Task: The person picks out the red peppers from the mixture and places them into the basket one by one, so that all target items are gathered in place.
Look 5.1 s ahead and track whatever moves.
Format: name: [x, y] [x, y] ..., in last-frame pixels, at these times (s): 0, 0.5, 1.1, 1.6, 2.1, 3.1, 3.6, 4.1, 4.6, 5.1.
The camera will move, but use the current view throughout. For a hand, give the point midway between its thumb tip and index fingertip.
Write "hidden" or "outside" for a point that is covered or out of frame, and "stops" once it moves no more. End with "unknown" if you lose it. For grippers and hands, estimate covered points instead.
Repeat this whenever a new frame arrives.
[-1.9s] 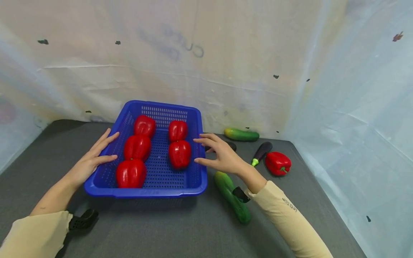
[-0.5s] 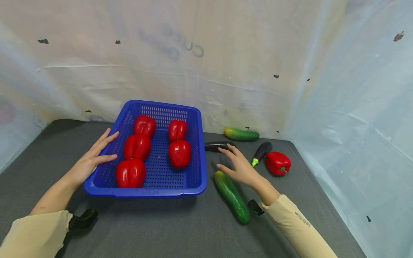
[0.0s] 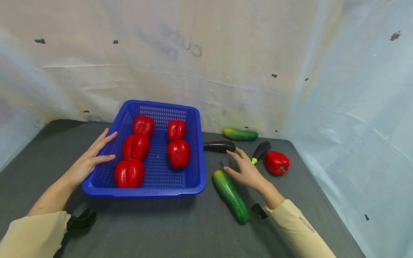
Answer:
red bell pepper: [276, 163] [276, 163] [276, 163] [278, 162] [281, 162] [281, 160] [280, 158] [277, 155] [272, 152] [264, 151]
right hand: [222, 160] [236, 159] [253, 161] [264, 161] [271, 160] [275, 156] [272, 155] [270, 152] [265, 151] [257, 151]

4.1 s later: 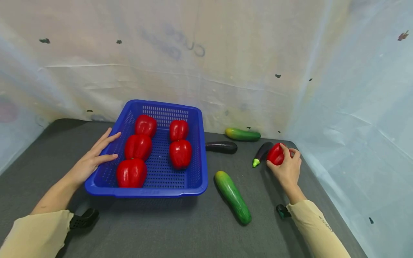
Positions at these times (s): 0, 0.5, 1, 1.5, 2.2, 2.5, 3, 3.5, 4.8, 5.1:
red bell pepper: [279, 156] [274, 153] [267, 152] [257, 151] [241, 148] [235, 145] [224, 142] [212, 141] [186, 162] [184, 167]
right hand: [272, 153] [268, 152] [259, 152] [251, 152] [234, 148] [228, 146] [219, 143] [207, 142] [178, 162] [174, 168]

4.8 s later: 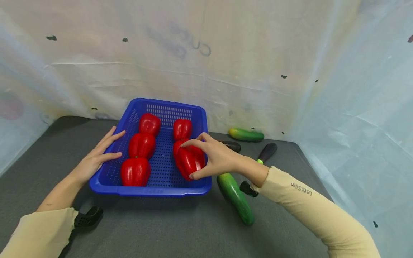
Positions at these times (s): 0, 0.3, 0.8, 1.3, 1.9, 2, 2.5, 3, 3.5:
red bell pepper: [190, 162] [188, 166] [184, 172] [182, 174] stops
right hand: [182, 162] [178, 167] [174, 174] [172, 175] [174, 169] [175, 168] [184, 162] [193, 159] unknown

